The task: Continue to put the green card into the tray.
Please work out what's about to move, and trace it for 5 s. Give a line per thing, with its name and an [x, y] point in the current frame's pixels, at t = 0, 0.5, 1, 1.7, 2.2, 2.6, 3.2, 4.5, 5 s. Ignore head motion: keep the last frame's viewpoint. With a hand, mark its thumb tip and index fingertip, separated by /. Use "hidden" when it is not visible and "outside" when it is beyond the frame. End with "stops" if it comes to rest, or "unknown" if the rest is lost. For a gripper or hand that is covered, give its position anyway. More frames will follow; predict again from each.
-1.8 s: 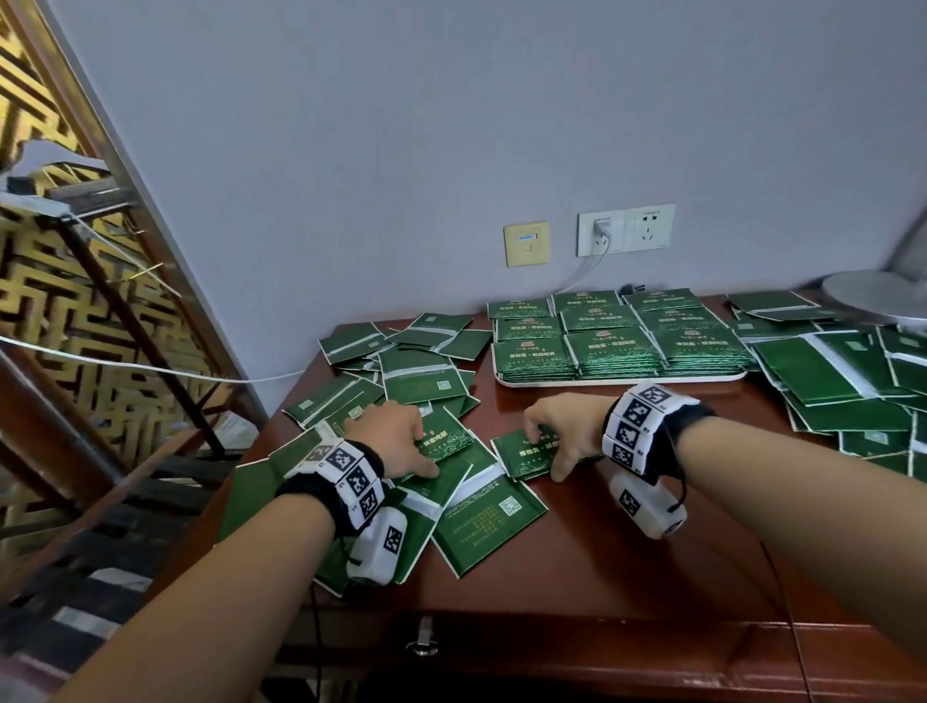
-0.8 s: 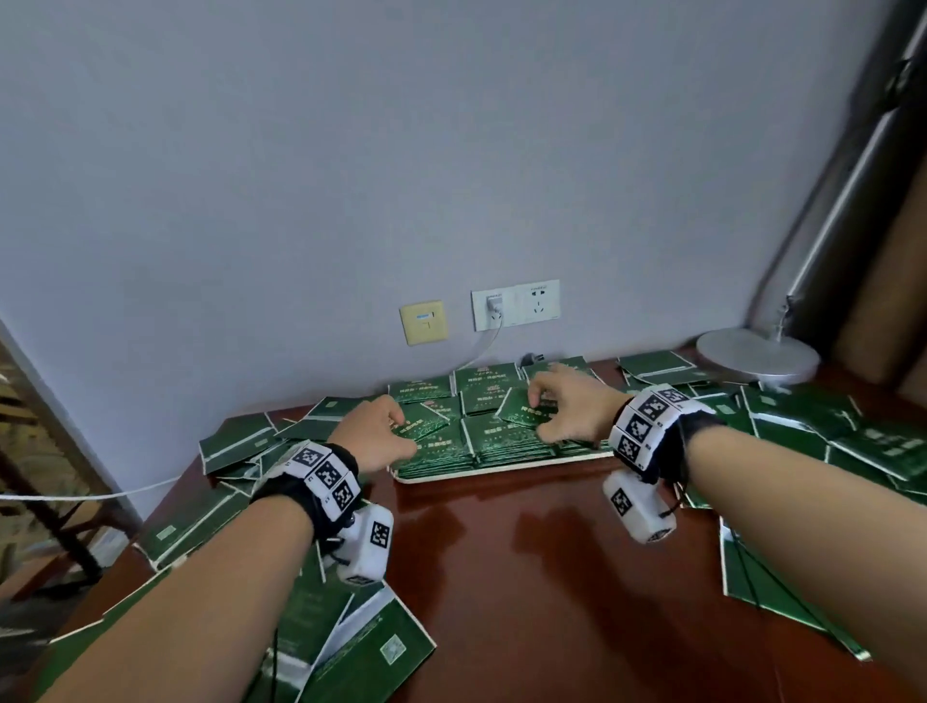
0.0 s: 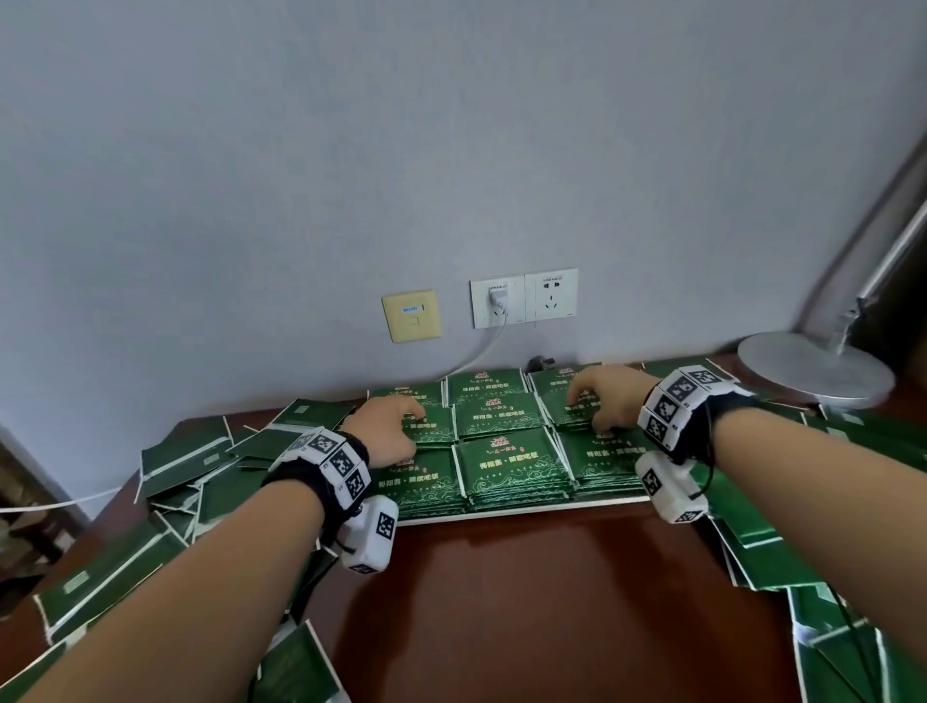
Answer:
green card: hidden hidden hidden outside outside outside outside [402, 474] [429, 477]
green card: hidden hidden outside outside outside outside outside [505, 452] [494, 466]
left hand: [404, 451]/[425, 415] [342, 474]/[359, 435] [110, 683]/[150, 615] outside outside outside outside [384, 523]/[387, 472] [425, 517]/[429, 470]
right hand: [597, 427]/[570, 403] [533, 450]/[517, 426] [343, 636]/[320, 606] outside/[228, 665] [333, 648]/[328, 598] outside outside/[286, 685] [518, 488]/[514, 435] [497, 502]/[484, 453]

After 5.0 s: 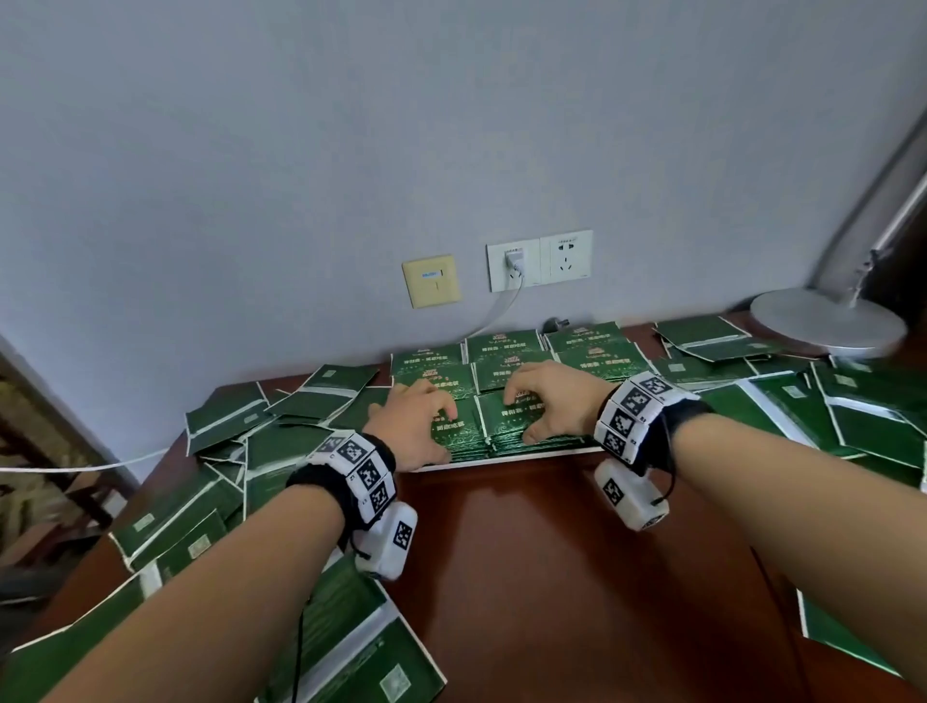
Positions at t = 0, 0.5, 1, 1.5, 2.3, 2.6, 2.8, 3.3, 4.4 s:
green card: hidden hidden hidden [203, 628] [180, 610] [200, 592] [202, 587] [224, 587] [275, 617]
green card: [362, 645] [362, 645] [362, 645] [362, 645] [402, 608] [395, 615] [404, 603] [400, 602] [398, 595]
left hand: [453, 461]/[455, 420] [458, 453]/[457, 422] [393, 456]/[396, 432] [215, 662]/[226, 608] [179, 611]/[176, 562] [200, 603]/[180, 536] [204, 604]/[180, 537] [161, 574]/[160, 557] [259, 677]/[251, 614]
right hand: [520, 447]/[506, 404] [526, 437]/[513, 402] [476, 443]/[472, 403] [351, 625]/[343, 582] [395, 589]/[374, 558] [377, 678]/[381, 617] [389, 648]/[386, 588] [396, 652]/[391, 585] [417, 646]/[392, 580]

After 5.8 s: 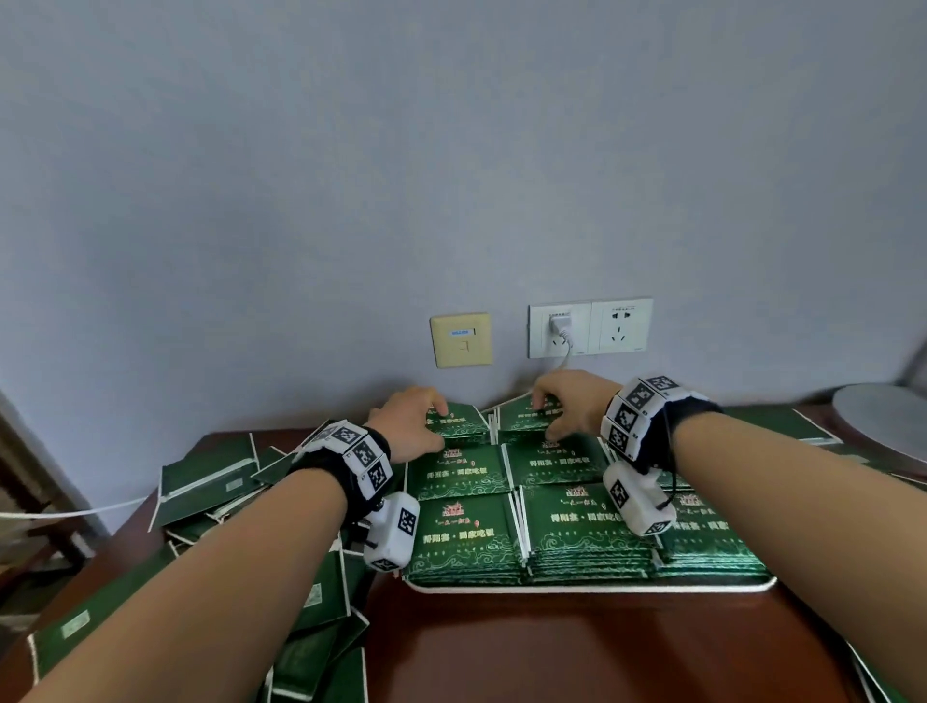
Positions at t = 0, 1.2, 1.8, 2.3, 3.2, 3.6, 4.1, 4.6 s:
green card: hidden hidden hidden [111, 660] outside outside outside outside
green card: hidden hidden [204, 687] [217, 614] [200, 676] outside outside outside
left hand: [443, 444]/[448, 416] [410, 442]/[419, 426] [130, 689]/[169, 615] outside/[106, 633] outside/[58, 681] outside outside outside
right hand: [546, 437]/[538, 408] [514, 440]/[517, 416] [311, 664]/[334, 573] [265, 644]/[259, 569] [269, 618]/[257, 617] [307, 674]/[281, 644] outside/[284, 629] outside/[364, 669]

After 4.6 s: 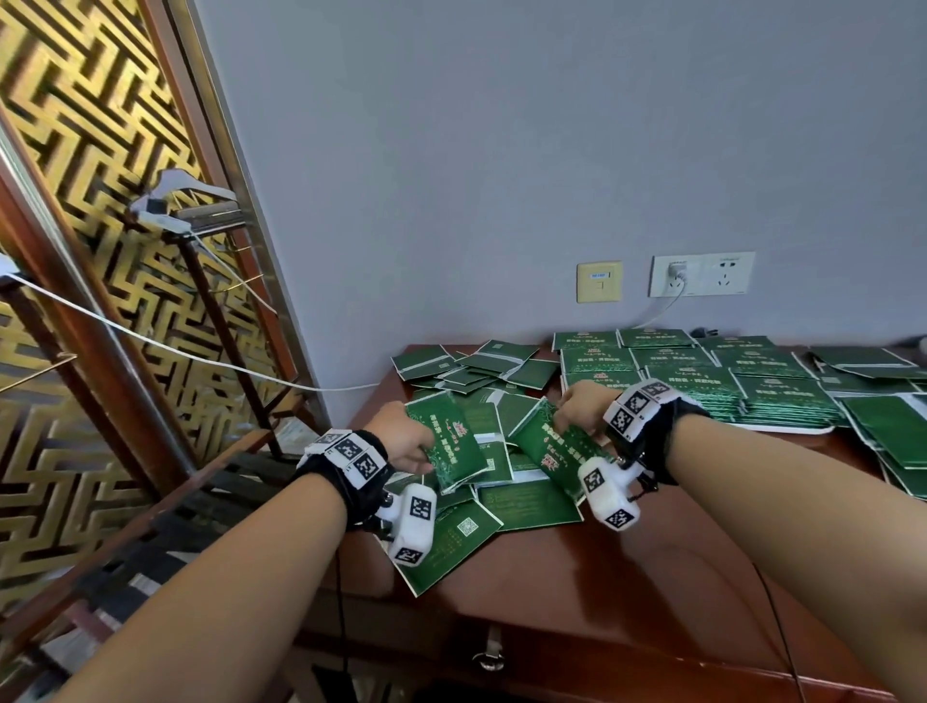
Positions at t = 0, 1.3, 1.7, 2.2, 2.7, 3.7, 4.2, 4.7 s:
green card: [446, 439] [509, 496] [528, 475] [602, 373] [621, 368] [617, 374] [600, 379] [600, 379]
green card: [555, 446] [571, 490] [595, 475] [678, 365] [667, 348] [666, 354] [674, 356] [674, 356]
left hand: [431, 448]/[413, 415] [498, 527]/[501, 480] [515, 505]/[519, 467] [591, 399]/[595, 372] [613, 388]/[620, 369] [623, 378]/[618, 367] [505, 437]/[504, 421] [403, 467]/[405, 450]
right hand: [558, 430]/[561, 424] [593, 520]/[581, 479] [611, 506]/[600, 466] [697, 388]/[686, 357] [685, 357]/[670, 339] [672, 347]/[665, 340] [596, 423]/[586, 404] [496, 433]/[494, 415]

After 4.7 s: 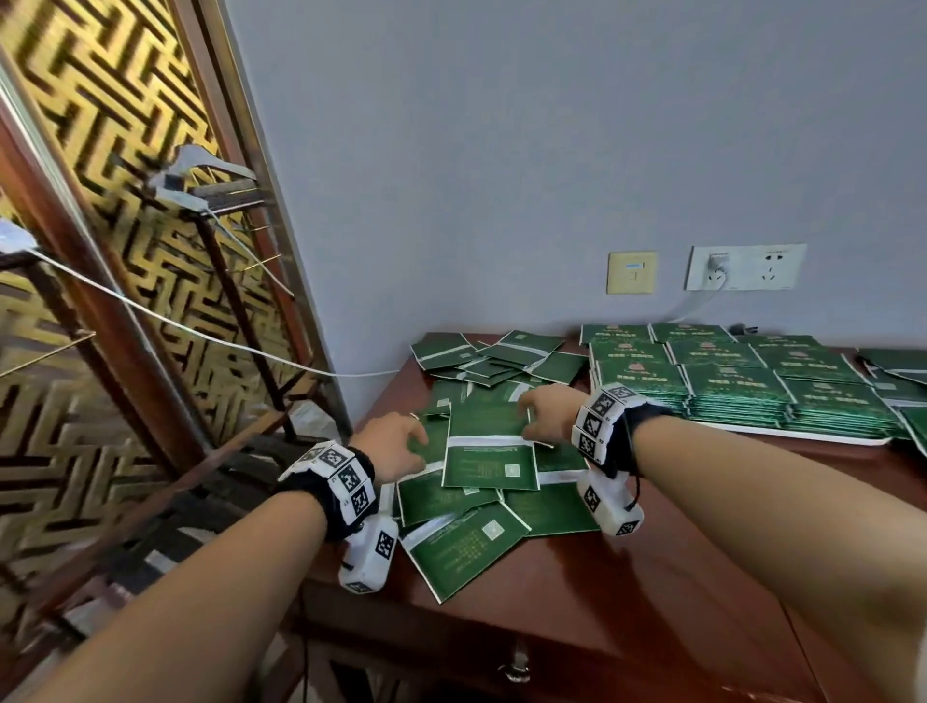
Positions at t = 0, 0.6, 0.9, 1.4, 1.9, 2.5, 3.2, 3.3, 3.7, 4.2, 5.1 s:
green card: [432, 478] [434, 474] [443, 468] [438, 444] [454, 488] [468, 481] [607, 368] [646, 351] [744, 330] [711, 326] [804, 349]
green card: [490, 444] [497, 443] [515, 452] [526, 454] [564, 476] [557, 479] [690, 396] [738, 370] [856, 332] [786, 328] [797, 335]
left hand: [425, 462]/[427, 444] [424, 454]/[425, 433] [433, 453]/[432, 427] [423, 435]/[429, 416] [460, 500]/[449, 476] [462, 517]/[455, 479] [596, 395]/[592, 367] [634, 379]/[628, 353] [733, 348]/[733, 324] [707, 341]/[705, 322] [795, 353]/[796, 332]
right hand: [523, 431]/[520, 411] [518, 419]/[509, 397] [528, 469]/[520, 444] [539, 473]/[523, 440] [576, 496]/[561, 456] [562, 509]/[555, 465] [689, 445]/[685, 386] [741, 423]/[735, 369] [869, 357]/[861, 327] [798, 345]/[784, 327] [852, 323]/[830, 322]

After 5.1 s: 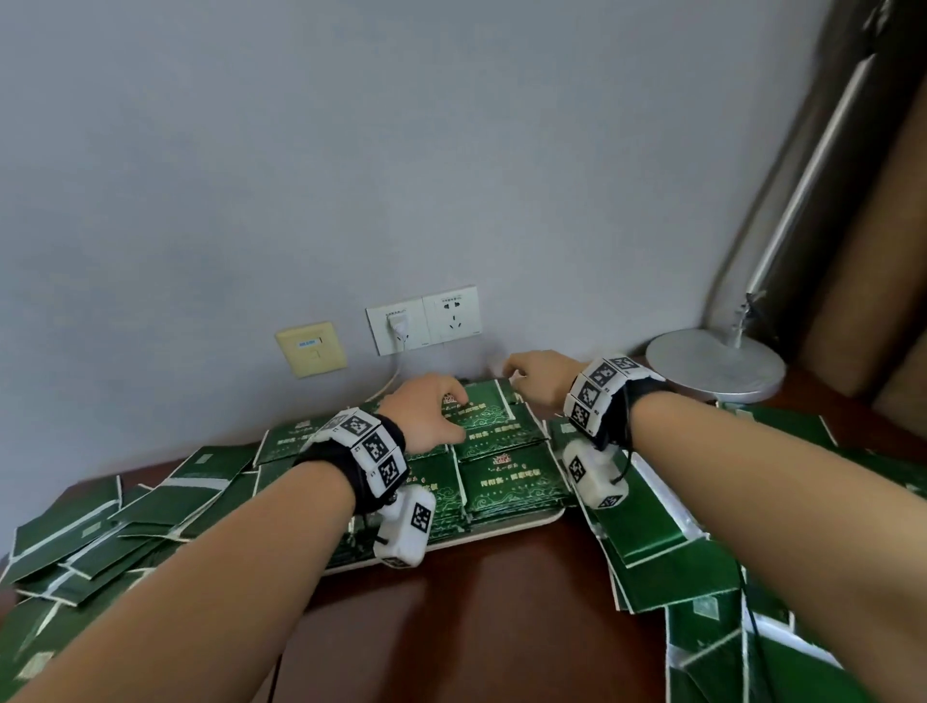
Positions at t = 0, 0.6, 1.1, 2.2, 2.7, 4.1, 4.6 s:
green card: [481, 419] [519, 431] [503, 431] stops
green card: hidden [633, 490] [633, 490] [667, 507] [671, 508] [486, 633] [509, 637]
green card: hidden hidden [779, 482] [864, 498] [876, 498] [647, 574] [634, 610]
left hand: [463, 435]/[466, 403] [528, 452]/[519, 413] [651, 495]/[642, 447] [680, 491]/[662, 461] [686, 488]/[677, 460] [439, 621]/[468, 609] outside/[487, 670]
right hand: [517, 378]/[505, 374] [596, 404]/[581, 387] [764, 479]/[737, 437] [880, 546]/[848, 496] [860, 483]/[858, 479] [699, 515]/[648, 506] [666, 584]/[642, 526]

